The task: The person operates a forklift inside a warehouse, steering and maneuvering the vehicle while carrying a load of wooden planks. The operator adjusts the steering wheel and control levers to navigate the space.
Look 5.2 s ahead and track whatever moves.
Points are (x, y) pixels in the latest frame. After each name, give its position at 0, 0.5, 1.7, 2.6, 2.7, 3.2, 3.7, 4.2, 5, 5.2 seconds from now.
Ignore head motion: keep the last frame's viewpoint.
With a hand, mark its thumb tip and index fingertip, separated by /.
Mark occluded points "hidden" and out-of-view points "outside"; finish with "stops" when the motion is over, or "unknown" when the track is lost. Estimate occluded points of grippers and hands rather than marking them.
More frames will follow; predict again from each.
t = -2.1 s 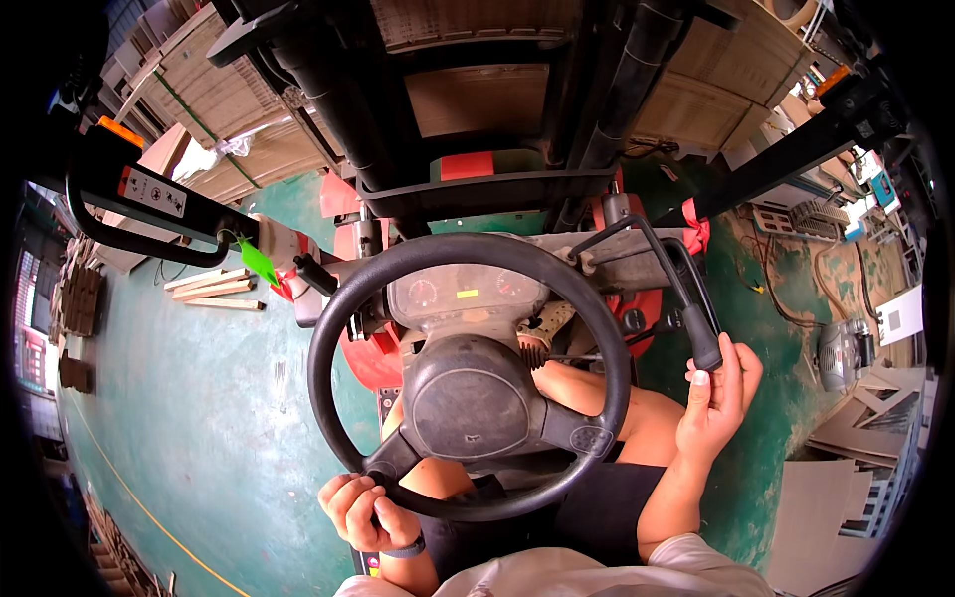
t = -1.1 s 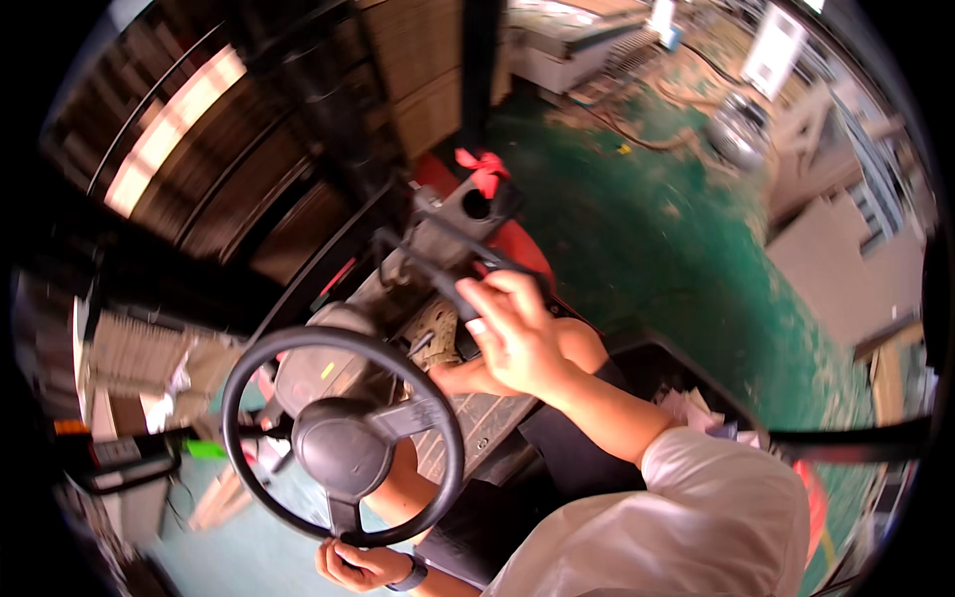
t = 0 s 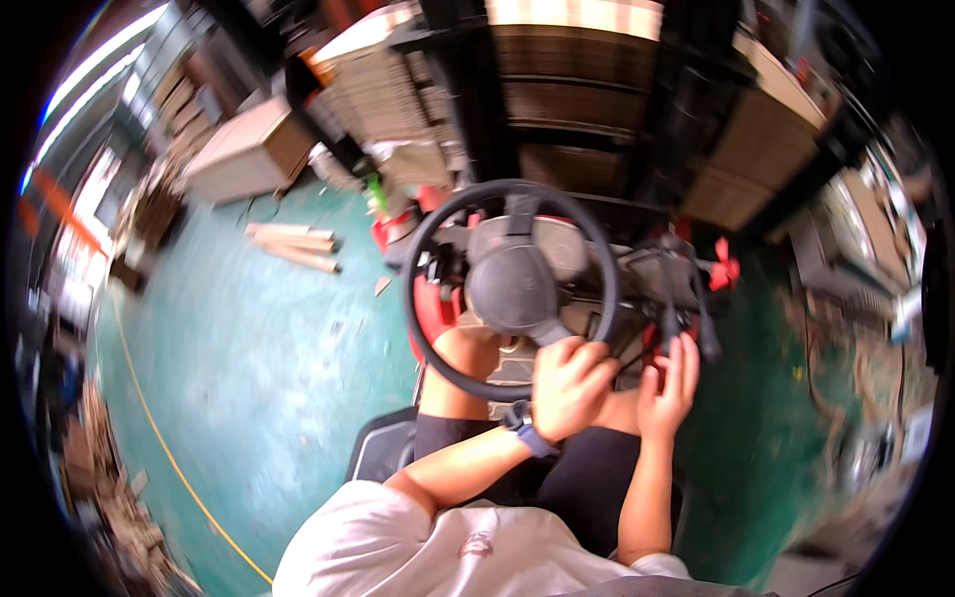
black steering wheel: (512, 288) (536, 292) (542, 287) (504, 289) (512, 284) (518, 282) (516, 287) (516, 295) stops
black lift control lever: (670, 324) (688, 327) (696, 322) (667, 311) (674, 315) (667, 303) (673, 276) (684, 283) stops
stack of wooden boards: (575, 90) (517, 115) (500, 106) (525, 94) (545, 90) (575, 96) (574, 104) (555, 111) (531, 112) (534, 116)
red forklift: (530, 246) (495, 262) (497, 259) (520, 256) (532, 250) (547, 245) (537, 239) (523, 234) (513, 232) (514, 234)
left hand: (604, 381)/(613, 363) (651, 375)/(644, 362) (636, 388)/(635, 373) (582, 382)/(590, 376) (584, 379)/(592, 373) (561, 380)/(574, 376) (567, 403)/(575, 396) (585, 411)/(594, 400) stops
right hand: (655, 365)/(673, 338) (685, 354)/(705, 331) (699, 344)/(716, 315) (640, 364)/(657, 333) (641, 365)/(658, 333) (659, 321)/(670, 304) (671, 298)/(666, 284) (676, 305)/(672, 299) stops

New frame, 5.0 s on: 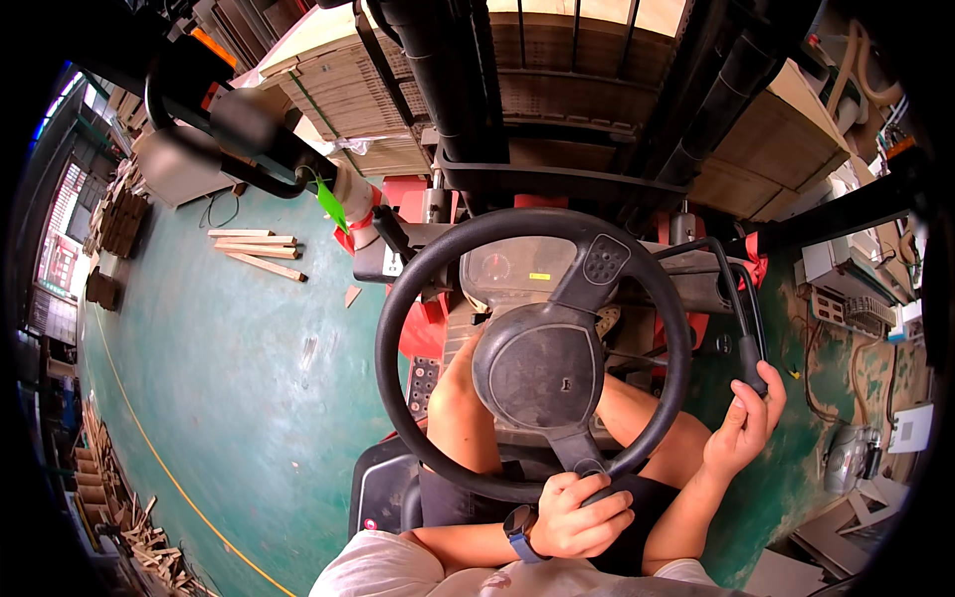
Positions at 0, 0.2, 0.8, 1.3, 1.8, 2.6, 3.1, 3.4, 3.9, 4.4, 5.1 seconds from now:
black lift control lever: (752, 363) (753, 365) (747, 369) (748, 372) (746, 368) (731, 417) (731, 417) (731, 417) (724, 409) (702, 393) (692, 428)
black tilt control lever: (766, 409) (766, 409) (766, 409) (766, 409) (766, 409) (766, 413) (788, 342) (766, 410) (772, 421) stops
stack of wooden boards: (560, 82) (564, 88) (669, 110) (690, 127) (689, 117) (694, 133) (642, 123) (657, 117) (627, 104) (629, 101) (644, 90)
red forklift: (530, 269) (531, 271) (563, 275) (586, 272) (601, 276) (575, 278) (570, 286) (563, 284) (564, 281) (561, 281) (585, 292)
left hand: (620, 516)/(630, 510) (618, 517)/(629, 512) (602, 529)/(617, 524) (595, 528)/(604, 528) (588, 519)/(602, 520) (593, 513)/(612, 513) (600, 510)/(619, 510) (601, 511)/(619, 512) (599, 511)/(614, 511) (595, 510)/(611, 513) (578, 495)/(598, 502)
right hand: (744, 395)/(737, 381) (744, 397)/(738, 385) (725, 398)/(725, 391) (721, 404)/(720, 395) (691, 404)/(722, 393) (746, 441)/(765, 418) (777, 352)/(792, 326) (745, 429)/(762, 409) (698, 392)/(732, 371) (656, 369)/(662, 368) (671, 451)/(676, 445)

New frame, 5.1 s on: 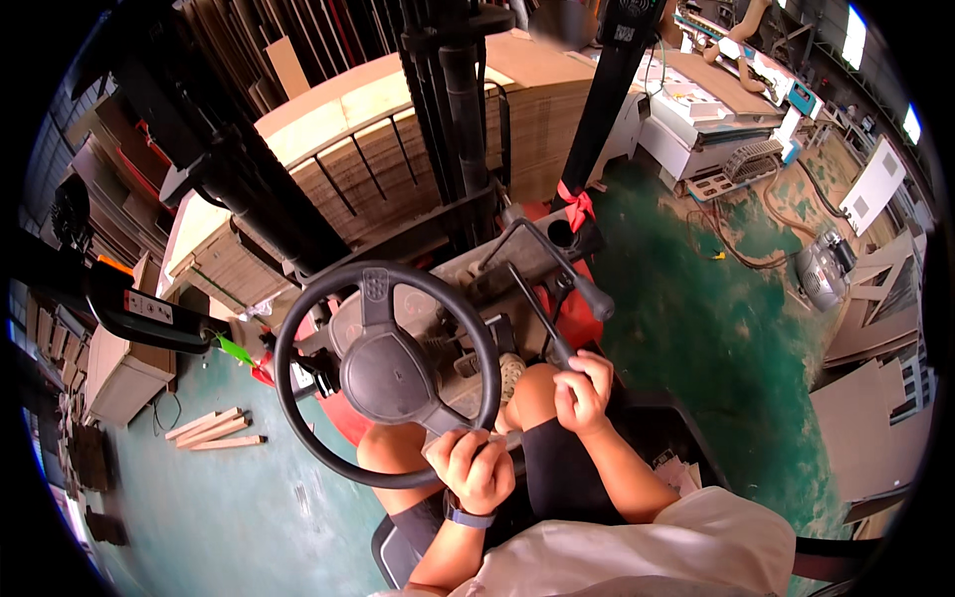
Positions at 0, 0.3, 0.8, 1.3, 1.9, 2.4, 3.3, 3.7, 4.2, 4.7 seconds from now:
black lift control lever: (564, 352) (544, 309) (546, 313) (554, 316) (557, 318) (560, 315) (584, 365) (585, 376) (572, 370) (573, 361)
stack of wooden boards: (366, 164) (390, 151) (393, 148) (373, 162) (366, 168) (347, 180) (336, 199) (367, 192) (386, 177) (374, 168)
red forklift: (388, 310) (409, 312) (411, 313) (387, 316) (386, 318) (372, 322) (369, 323) (382, 323) (392, 313) (386, 313)
left hand: (491, 449)/(501, 444) (488, 447)/(496, 440) (487, 444)/(496, 439) (496, 444)/(505, 439) (502, 447)/(509, 438) (508, 446)/(510, 440) (513, 480)/(512, 469) (512, 490)/(510, 481) (500, 489)/(501, 482) (500, 480)/(502, 472)
right hand: (558, 379)/(554, 372) (541, 341)/(534, 326) (538, 342)/(530, 327) (544, 340)/(536, 326) (547, 339)/(540, 324) (556, 335)/(550, 323) (579, 410)/(581, 381) (577, 425)/(577, 402) (563, 421)/(560, 397) (567, 413)/(563, 387)

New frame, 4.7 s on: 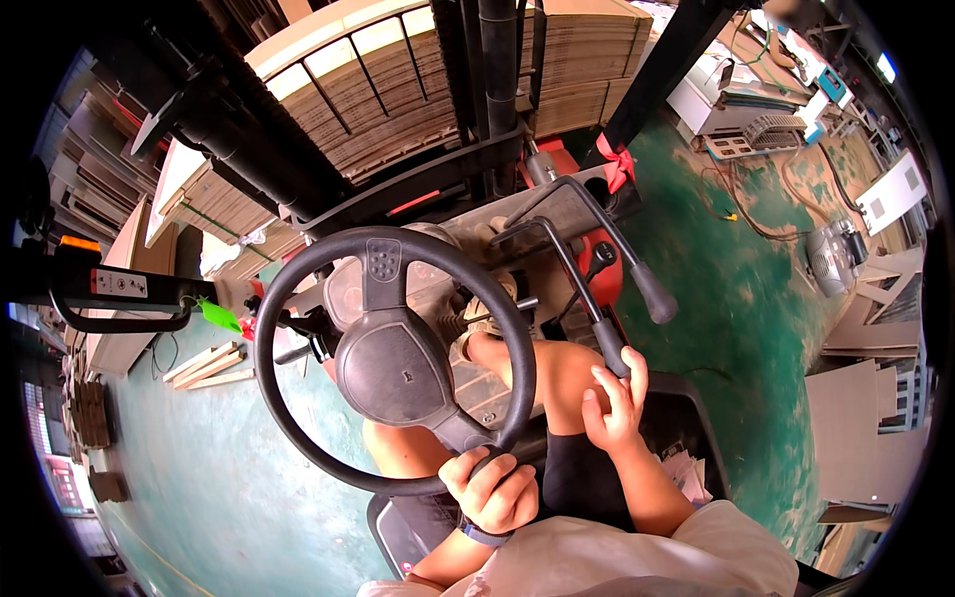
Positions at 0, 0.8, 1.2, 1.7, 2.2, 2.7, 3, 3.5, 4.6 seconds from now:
black steering wheel: (394, 366) (386, 373) (395, 355) (398, 348) (399, 347) (395, 349) (399, 345) (392, 377) (392, 366)
black lift control lever: (612, 346) (595, 334) stops
stack of wooden boards: (380, 93) (292, 152) (275, 153) (259, 192) (255, 185) (260, 163) (271, 153) (284, 186) (357, 150)
red forklift: (392, 276) (360, 307) (355, 310) (347, 327) (343, 325) (342, 322) (349, 317) (357, 329) (387, 304)
left hand: (521, 475)/(527, 472) (291, 397)/(281, 394) (337, 201)/(334, 207) (391, 178)/(385, 187) (377, 181)/(374, 186) (369, 185)/(367, 191) (460, 200)/(448, 201) (441, 462)/(423, 480) (331, 425)/(333, 446)
right hand: (592, 395)/(593, 369) (589, 334)/(589, 322) (550, 248)/(549, 241) (535, 297)/(526, 289) (526, 310)/(514, 303) (524, 318)/(512, 309) (520, 317)/(507, 306) (520, 316)/(514, 305) (518, 320)/(505, 310)

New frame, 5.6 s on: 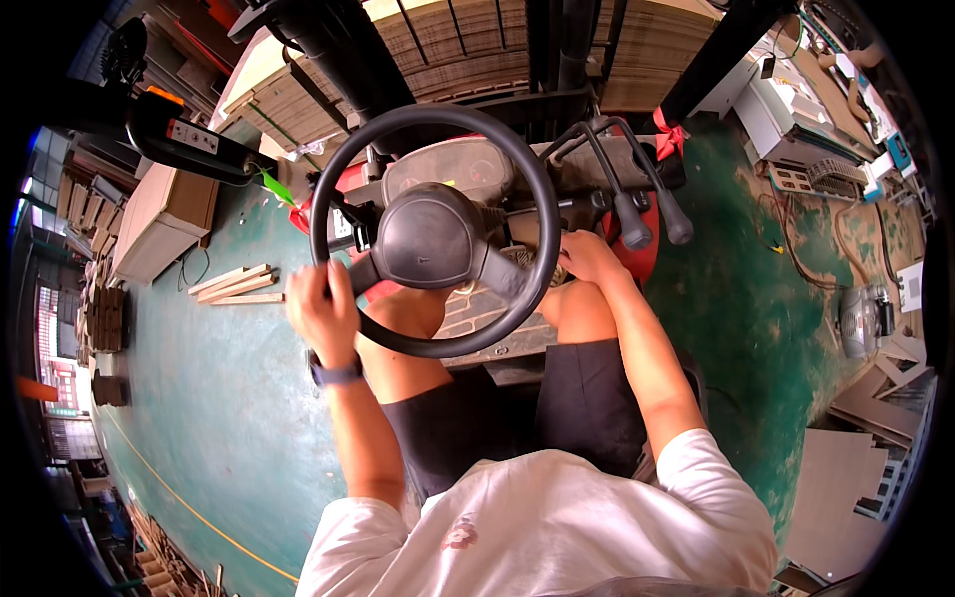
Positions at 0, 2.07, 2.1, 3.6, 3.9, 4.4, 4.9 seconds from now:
black lift control lever: (631, 221) (631, 221) (631, 221) (629, 260) (628, 260) (628, 214) (625, 220)
black tilt control lever: (673, 216) (673, 184) (676, 198) (672, 212) stops
stack of wooden boards: (455, 45) (481, 18) (483, 19) (490, 29) (489, 27) (489, 27) (481, 26)
red forklift: (448, 172) (459, 160) (461, 160) (469, 162) stops
left hand: (338, 268)/(338, 288) (532, 346)/(523, 353) (531, 349)/(521, 355) (516, 364)/(506, 369) stops
right hand: (562, 256)/(552, 244) (678, 211)/(676, 186) (678, 226)/(679, 200) (600, 307)/(626, 283) (600, 307)/(627, 282) (600, 265)/(631, 236) (597, 269)/(633, 238)

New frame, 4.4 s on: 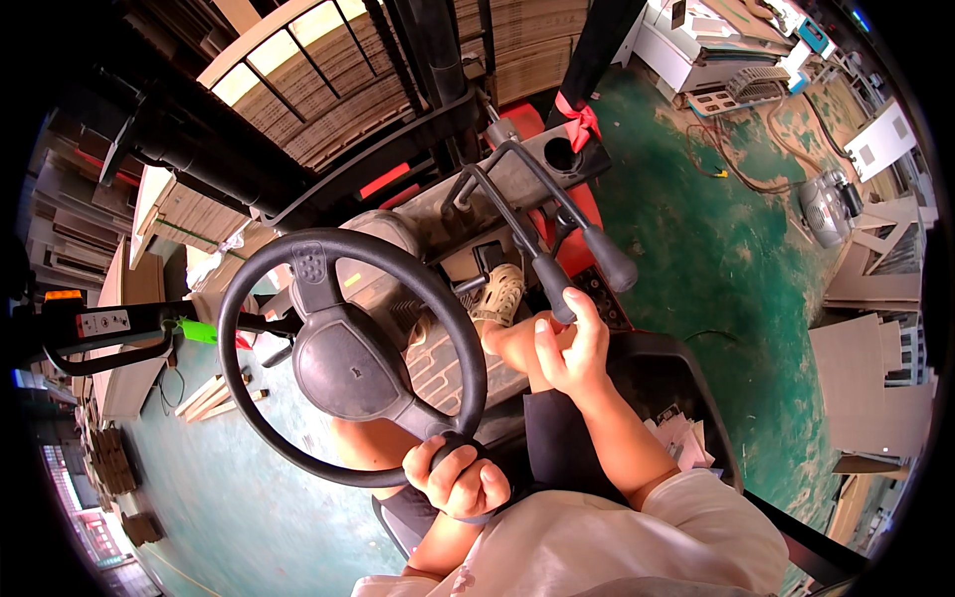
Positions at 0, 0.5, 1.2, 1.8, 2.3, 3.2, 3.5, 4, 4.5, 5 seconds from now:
black lift control lever: (555, 287) (556, 285) (549, 282) (551, 284) (558, 281) (581, 263) (586, 253) (576, 250) (535, 226) (532, 227)
stack of wooden boards: (321, 93) (315, 93) (324, 73) (325, 74) (314, 76) (284, 124) (261, 139) (273, 132) (323, 73) (331, 72)
red forklift: (358, 269) (357, 270) (362, 264) (362, 264) (354, 267) (332, 285) (315, 297) (323, 291) (362, 266) (361, 267)
left hand: (486, 461)/(479, 467) (486, 460)/(480, 467) (478, 461)/(472, 469) (478, 460)/(475, 468) (486, 458)/(480, 468) (498, 452)/(491, 460) (506, 443)/(497, 453) (500, 447)/(494, 454) (478, 459)/(473, 465) (474, 464)/(470, 469)
right hand: (543, 323)/(568, 287) (542, 323)/(572, 284) (537, 323)/(561, 285) (536, 323)/(565, 285) (542, 321)/(574, 280) (557, 310)/(591, 263) (565, 301)/(596, 252) (571, 285)/(591, 240) (530, 258)/(548, 204) (528, 261)/(549, 203)

